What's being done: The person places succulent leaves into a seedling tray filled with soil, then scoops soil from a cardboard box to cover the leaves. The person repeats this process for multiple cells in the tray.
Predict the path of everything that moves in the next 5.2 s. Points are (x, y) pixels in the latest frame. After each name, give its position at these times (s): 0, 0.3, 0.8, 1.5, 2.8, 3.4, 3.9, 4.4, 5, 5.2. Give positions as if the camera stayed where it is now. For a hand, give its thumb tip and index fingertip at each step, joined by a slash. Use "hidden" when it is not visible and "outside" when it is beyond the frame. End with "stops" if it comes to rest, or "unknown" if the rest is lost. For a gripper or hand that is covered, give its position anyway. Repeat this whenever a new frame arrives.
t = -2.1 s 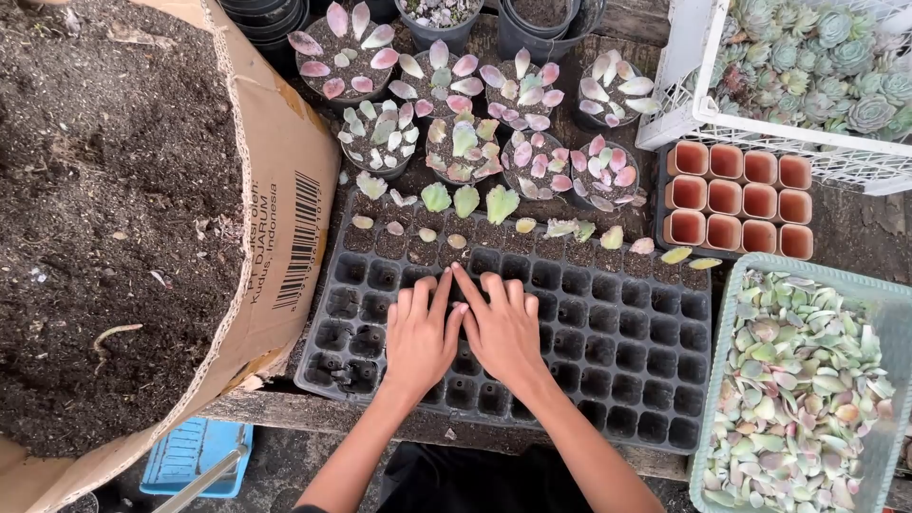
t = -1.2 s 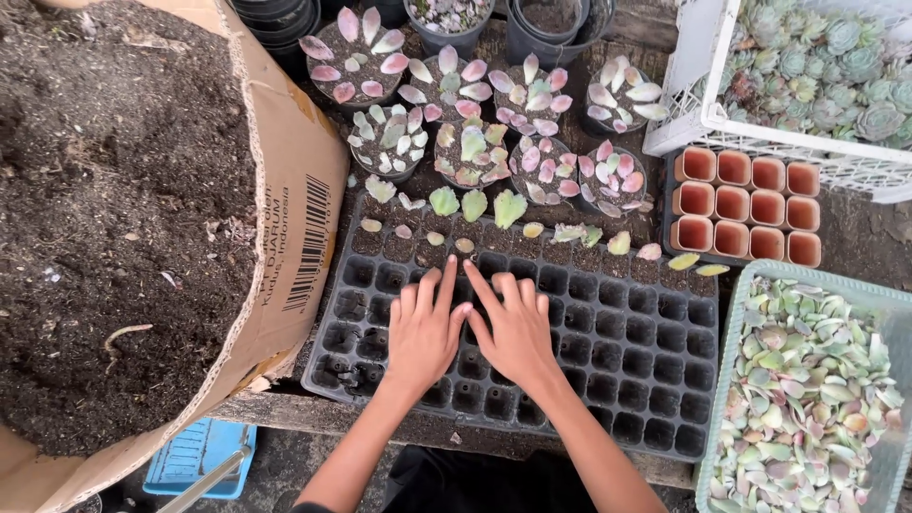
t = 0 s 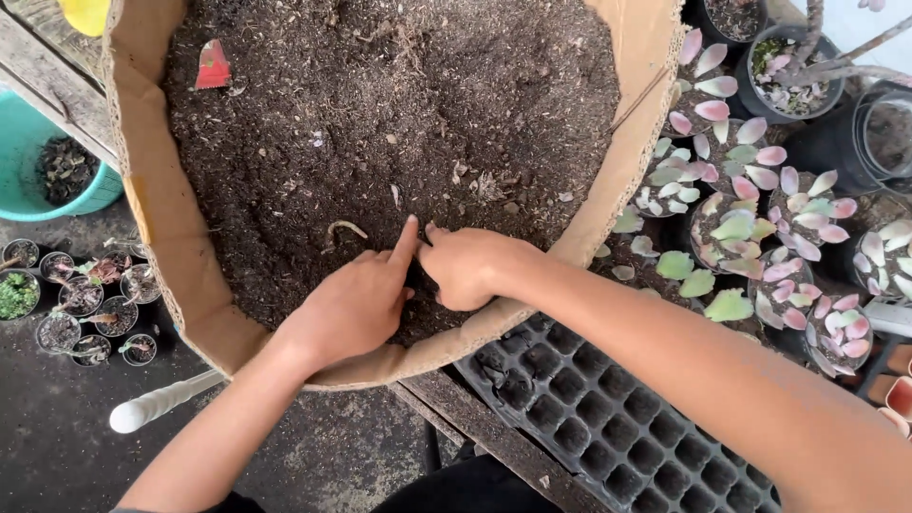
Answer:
clump of dark soil: hidden hidden (431, 272) (802, 403) hidden hidden hidden hidden hidden hidden
left hand: (405, 297)/(407, 226) (400, 301)/(417, 229) (382, 266)/(413, 210) (769, 433)/(778, 413) (686, 394)/(699, 362) (699, 394)/(701, 347) (689, 401)/(710, 368) (651, 399)/(734, 379) (431, 280)/(421, 221) (392, 286)/(395, 235)
right hand: (437, 300)/(424, 254) (437, 319)/(435, 284) (436, 299)/(418, 284) (789, 425)/(760, 395) (715, 424)/(713, 379) (713, 425)/(721, 379) (710, 419)/(716, 374) (837, 435)/(841, 388) (533, 277)/(503, 233) (445, 294)/(418, 269)

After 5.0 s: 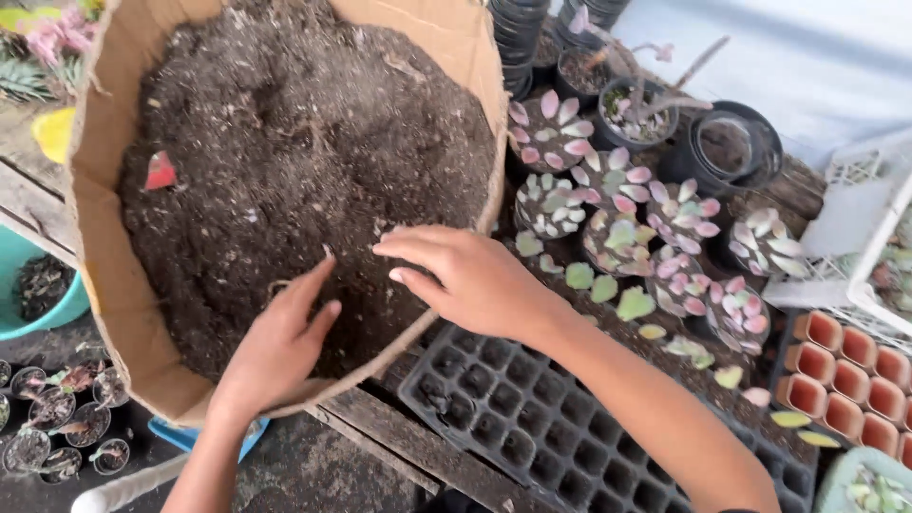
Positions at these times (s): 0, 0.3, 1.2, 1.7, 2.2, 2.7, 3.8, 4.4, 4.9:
clump of dark soil: hidden hidden hidden (378, 278) (659, 347) (628, 354) hidden hidden hidden
left hand: (336, 299)/(329, 255) (316, 316)/(319, 274) (303, 330)/(320, 288) (298, 298)/(299, 269) (590, 365)/(615, 347) (601, 369)/(612, 360) (606, 382)/(613, 362) stops
right hand: (401, 277)/(374, 247) (349, 309)/(332, 295) (369, 322)/(344, 317) (365, 303)/(357, 280) (646, 369)/(629, 347) (627, 354)/(612, 344) (616, 389)/(612, 350) (623, 393)/(610, 355) (629, 379)/(622, 341)

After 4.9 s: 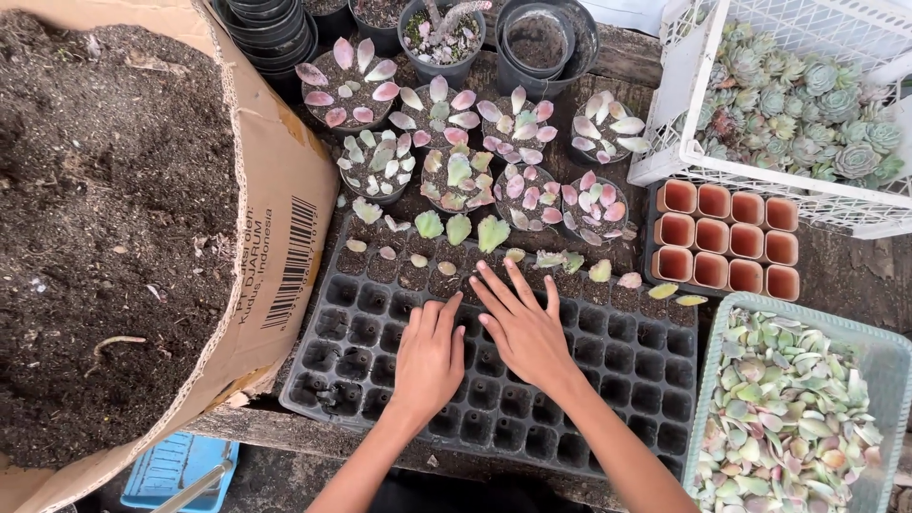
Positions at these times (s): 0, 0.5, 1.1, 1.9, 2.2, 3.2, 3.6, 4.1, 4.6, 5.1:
clump of dark soil: hidden hidden hidden hidden hidden hidden (122, 325) (442, 287) hidden hidden
left hand: (457, 328)/(463, 299) (475, 318)/(467, 284) (472, 321)/(468, 285) (110, 392)/(131, 346) (113, 368)/(115, 329) (94, 367)/(95, 316) (73, 364)/(65, 320) (64, 420)/(99, 383) (429, 352)/(447, 335) (459, 333)/(460, 305)
right hand: (481, 317)/(470, 281) (488, 320)/(477, 283) (480, 331)/(473, 290) (266, 309)/(241, 275) (117, 328)/(103, 328) (190, 357)/(178, 364) (122, 340)/(120, 346) (429, 308)/(420, 296) (479, 296)/(462, 274) (474, 340)/(468, 293)

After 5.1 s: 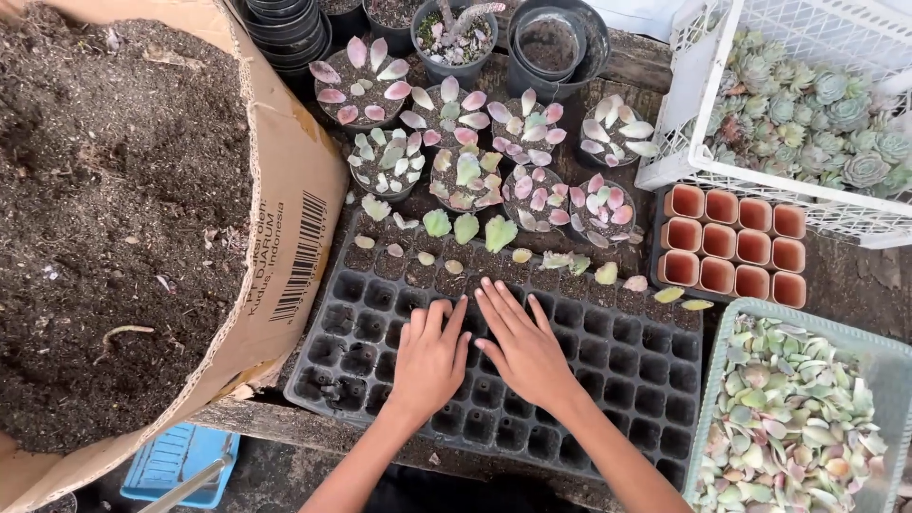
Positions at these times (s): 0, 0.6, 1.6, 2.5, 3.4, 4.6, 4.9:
right hand: (478, 340)/(473, 292) (485, 322)/(477, 291) (475, 340)/(472, 298) (501, 338)/(503, 299) (470, 332)/(465, 290) (473, 331)/(470, 291) (474, 338)/(472, 293)

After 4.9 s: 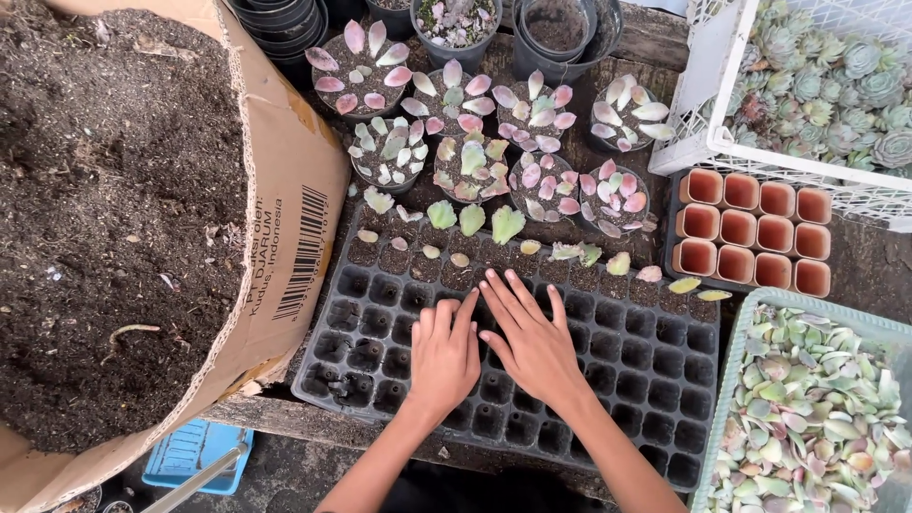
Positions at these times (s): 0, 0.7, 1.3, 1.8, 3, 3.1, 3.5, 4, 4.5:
left hand: (470, 325)/(476, 294) (484, 333)/(481, 296) (583, 381)/(579, 339) (499, 366)/(498, 334) (491, 348)/(498, 326) (490, 348)/(497, 325) (491, 350)/(497, 327) (658, 476)/(671, 410) (740, 465)/(749, 452)
right hand: (483, 333)/(480, 287) (514, 333)/(517, 288) (613, 400)/(592, 351) (504, 321)/(506, 281) (520, 322)/(521, 283) (509, 320)/(509, 278) (503, 321)/(510, 273) (654, 425)/(613, 376) outside

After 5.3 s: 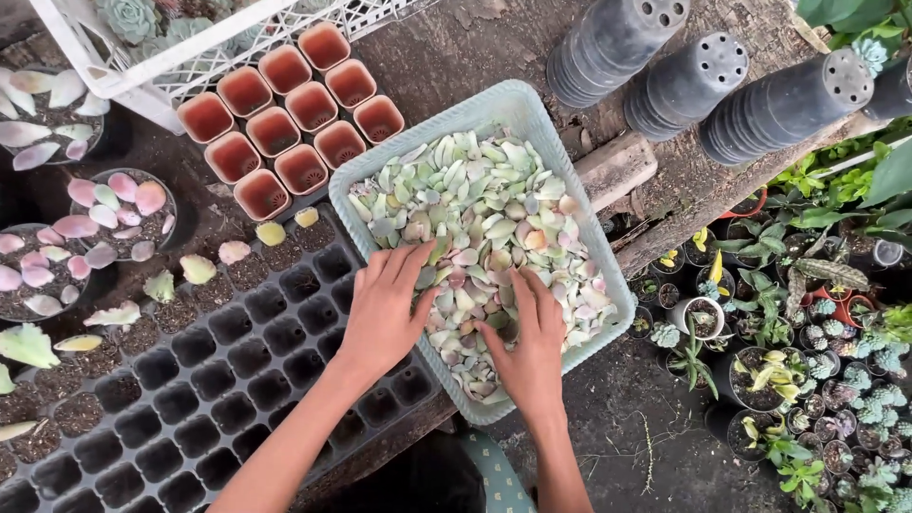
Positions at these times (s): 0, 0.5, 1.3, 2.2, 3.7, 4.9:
left hand: (431, 286)/(433, 243) (423, 293)/(427, 279) (488, 363)/(498, 332) outside outside/(16, 446) (8, 482)/outside
right hand: (478, 321)/(511, 269) (504, 336)/(529, 304) (498, 336)/(491, 329) outside outside outside

